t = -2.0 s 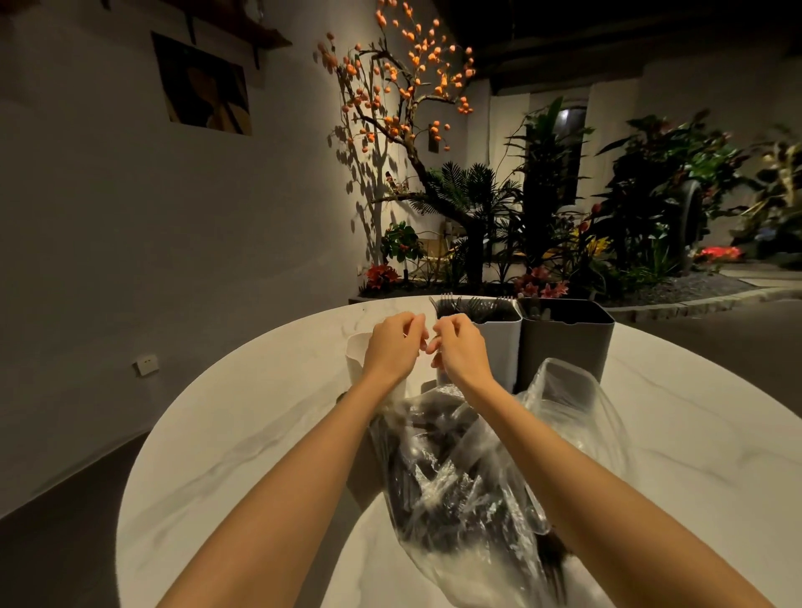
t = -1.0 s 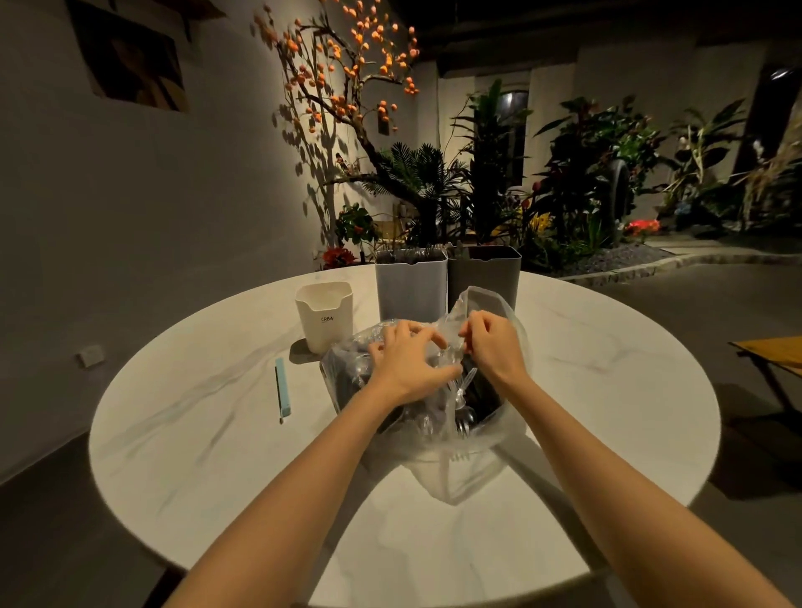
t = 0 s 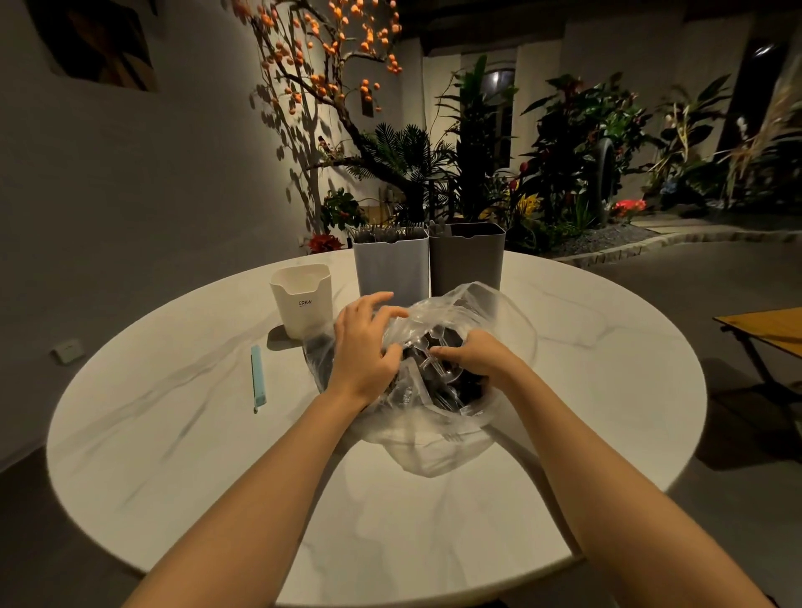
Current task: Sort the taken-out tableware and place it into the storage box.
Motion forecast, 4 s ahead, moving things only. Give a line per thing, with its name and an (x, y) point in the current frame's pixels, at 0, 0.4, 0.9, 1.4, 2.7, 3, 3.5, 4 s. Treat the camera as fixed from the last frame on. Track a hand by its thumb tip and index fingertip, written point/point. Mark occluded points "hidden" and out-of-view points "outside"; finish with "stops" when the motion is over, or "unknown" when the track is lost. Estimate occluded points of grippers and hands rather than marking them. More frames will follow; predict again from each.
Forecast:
clear plastic bag of cutlery: (426, 379) (426, 381) (425, 374) (422, 376) (425, 398) stops
bunch of black plastic forks: hidden hidden (472, 360) (474, 349) (433, 312) (436, 320) (431, 323) (445, 310)
black plastic knife: hidden hidden hidden hidden (421, 312) (421, 321) (408, 323) (395, 315)
left hand: (394, 341)/(409, 315) (425, 348)/(438, 351) (444, 359)/(450, 349) (438, 357)/(435, 351) (394, 290)/(394, 293) (396, 303)/(399, 305) (374, 296)/(386, 304) (374, 302)/(336, 278)
right hand: (429, 350)/(458, 360) (453, 346)/(458, 353) (474, 360)/(469, 368) (477, 349)/(476, 365) (441, 311)/(435, 325) (438, 322)/(436, 342) (427, 327)/(426, 343) (441, 322)/(444, 331)

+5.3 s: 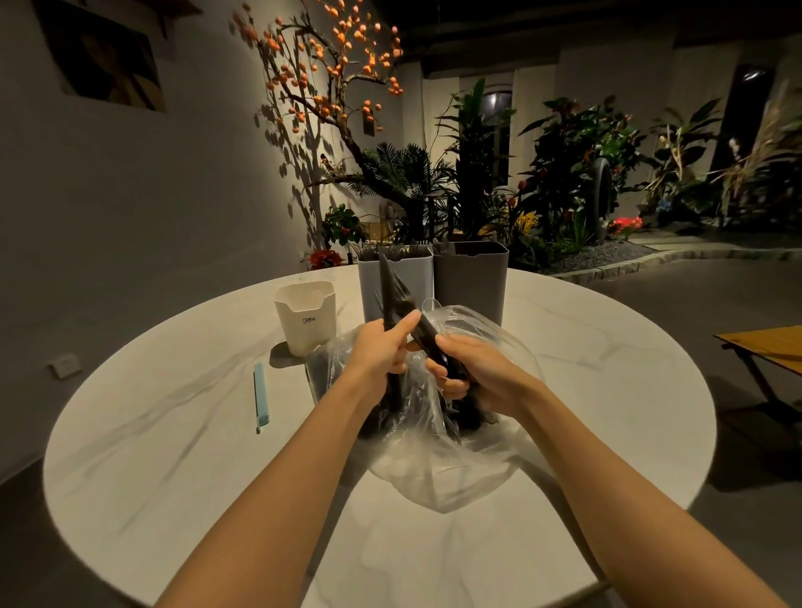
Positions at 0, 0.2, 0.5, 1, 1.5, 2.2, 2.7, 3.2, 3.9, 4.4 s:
bunch of black plastic forks: (431, 341) (428, 339) (428, 344) (436, 331) (458, 280) (488, 244) (484, 253) (442, 254) (375, 236) (378, 240)
black plastic knife: (392, 328) (383, 329) (386, 332) (397, 319) (416, 281) (416, 213) (441, 237) hidden hidden (450, 249)
small clear plastic spoon: (434, 320) (432, 320) (433, 315) (435, 307) (462, 261) (500, 229) (493, 239) (449, 236) (439, 251) (434, 257)
left hand: (417, 314)/(420, 332) (408, 312)/(409, 324) (403, 317)/(405, 334) (418, 302)/(422, 318) (408, 259)/(426, 268) (408, 207)/(415, 205) (446, 242)/(432, 222) (424, 206)/(426, 219) (333, 208)/(341, 213) (356, 214)/(353, 214)
right hand: (431, 336)/(409, 351) (432, 334)/(408, 354) (435, 338)/(411, 355) (434, 314)/(418, 328) (454, 267)/(443, 287) (489, 239)/(473, 249) (486, 247)/(468, 259) (445, 245)/(428, 260) (436, 263)/(421, 271) (433, 272)/(415, 282)

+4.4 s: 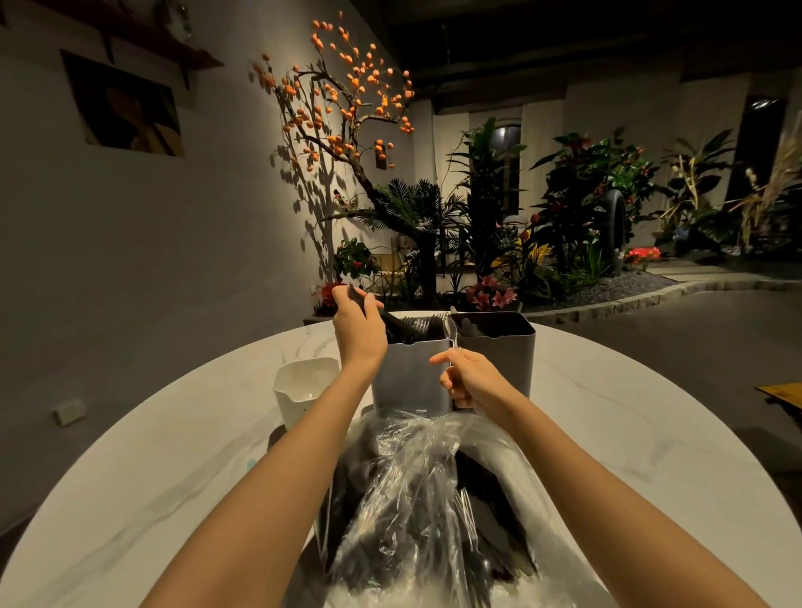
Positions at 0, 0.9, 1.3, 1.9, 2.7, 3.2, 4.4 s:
small clear plastic spoon: (451, 337) (451, 335) (434, 331) (372, 338) (387, 356) (360, 370) hidden
left hand: (364, 294)/(361, 294) (410, 327)/(421, 307) (423, 313)/(425, 309) (350, 315)/(354, 320) (372, 358)/(382, 355) (349, 357)/(349, 365) (340, 353)/(341, 366)
right hand: (450, 355)/(430, 365) (445, 353)/(430, 366) (430, 341)/(412, 362) (416, 330)/(389, 345) (404, 336)/(401, 348) (374, 361)/(367, 369) (381, 374)/(361, 379)

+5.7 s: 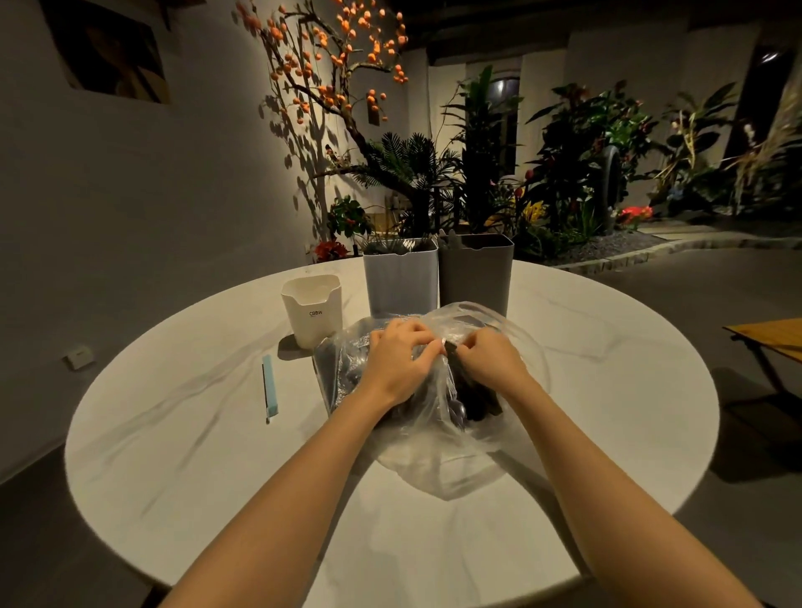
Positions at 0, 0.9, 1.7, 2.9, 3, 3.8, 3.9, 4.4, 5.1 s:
bunch of black plastic knives: hidden (457, 369) (475, 375) (489, 385) (493, 384) (463, 369) (458, 363) (461, 363) (458, 370)
left hand: (440, 339)/(444, 353) (431, 372)/(436, 339) (440, 369)/(445, 361) (414, 359)/(400, 329) (405, 358)/(397, 331) (402, 312)/(417, 325) (396, 301)/(412, 320) (391, 310)/(416, 319) (399, 316)/(421, 342)
right hand: (458, 347)/(464, 365) (427, 368)/(454, 379) (466, 376)/(462, 381) (487, 385)/(472, 393) (490, 385)/(474, 391) (474, 379)/(448, 380) (472, 375)/(449, 380) (474, 361)/(451, 368) (461, 390)/(462, 395)

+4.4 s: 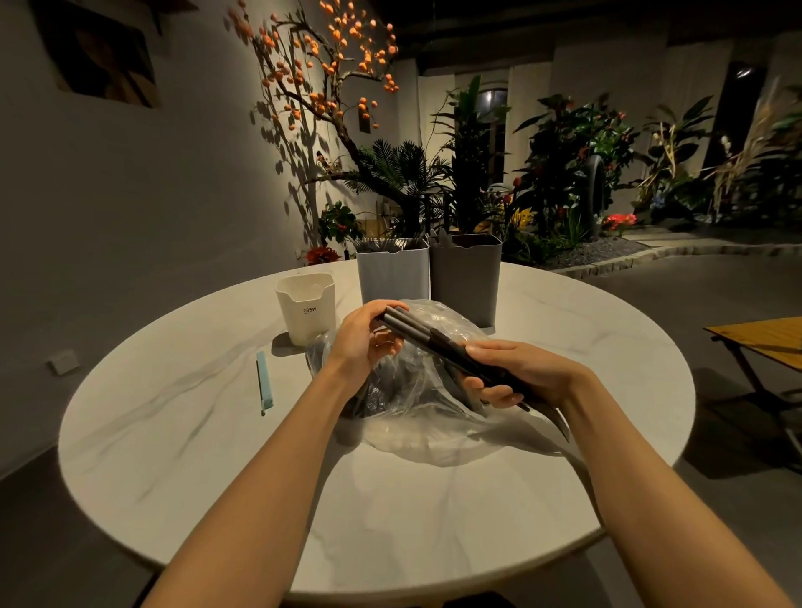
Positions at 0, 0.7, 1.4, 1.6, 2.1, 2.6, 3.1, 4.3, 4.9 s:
bunch of black plastic knives: (451, 353) (449, 359) (439, 354) (430, 348) (428, 341) (417, 339) (400, 332) (407, 302) (411, 299)
black plastic fork: hidden (501, 378) (503, 371) (508, 371) (510, 362) (516, 361) (516, 361) (466, 353) (462, 359)
small clear plastic spoon: hidden hidden hidden hidden hidden hidden (517, 421) (450, 290) (446, 296)
left hand: (384, 303)/(408, 311) (392, 309)/(413, 334) (383, 315)/(403, 333) (367, 311)/(389, 327) (438, 335)/(412, 339) (412, 336)/(397, 337) (414, 341)/(407, 356) (419, 304)/(436, 309) (422, 295)/(435, 322)
right hand: (463, 351)/(442, 359) (452, 377)/(452, 380) (453, 347)/(444, 359) (459, 344)/(452, 355) (460, 331)/(457, 342) (473, 323)/(461, 331) (484, 319)/(467, 326) (437, 301)/(433, 316) (433, 304)/(420, 321)

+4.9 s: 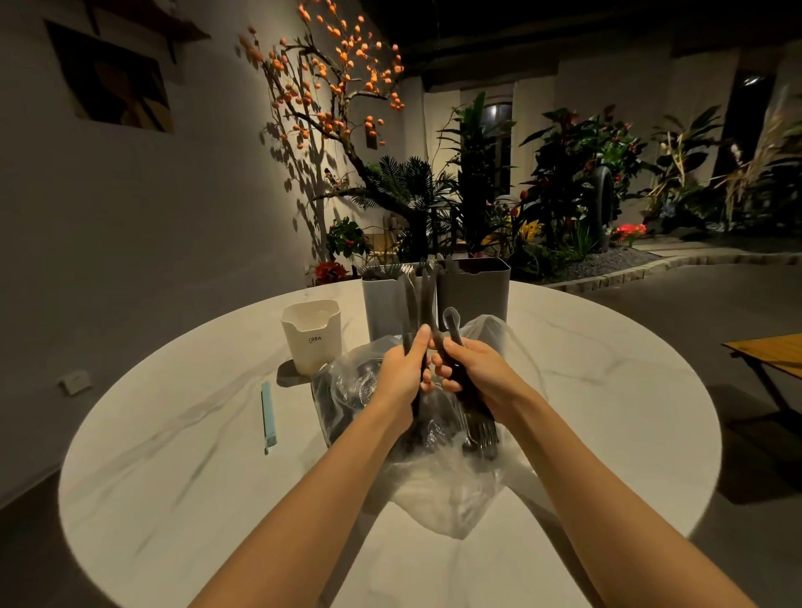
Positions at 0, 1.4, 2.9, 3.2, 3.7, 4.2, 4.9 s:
bunch of black plastic knives: (417, 332) (401, 332) (387, 316) (390, 307) (436, 272) (457, 246) (425, 214)
black plastic fork: (471, 395) (467, 396) (466, 295) (493, 300) (476, 313) (489, 306) (492, 306)
small clear plastic spoon: (454, 328) (433, 342) (494, 276) (520, 272) (485, 262) (503, 261) (504, 263)
left hand: (428, 328)/(442, 355) (438, 333)/(436, 348) (420, 306)/(410, 320) (404, 301)/(407, 311) (439, 252)/(448, 284) (462, 237)/(475, 259) (433, 211)/(433, 214)
right hand: (440, 336)/(426, 355) (426, 349)/(425, 374) (482, 278)/(455, 286) (513, 277)/(484, 290) (480, 267)/(472, 292) (496, 267)/(483, 285) (500, 269)/(484, 284)

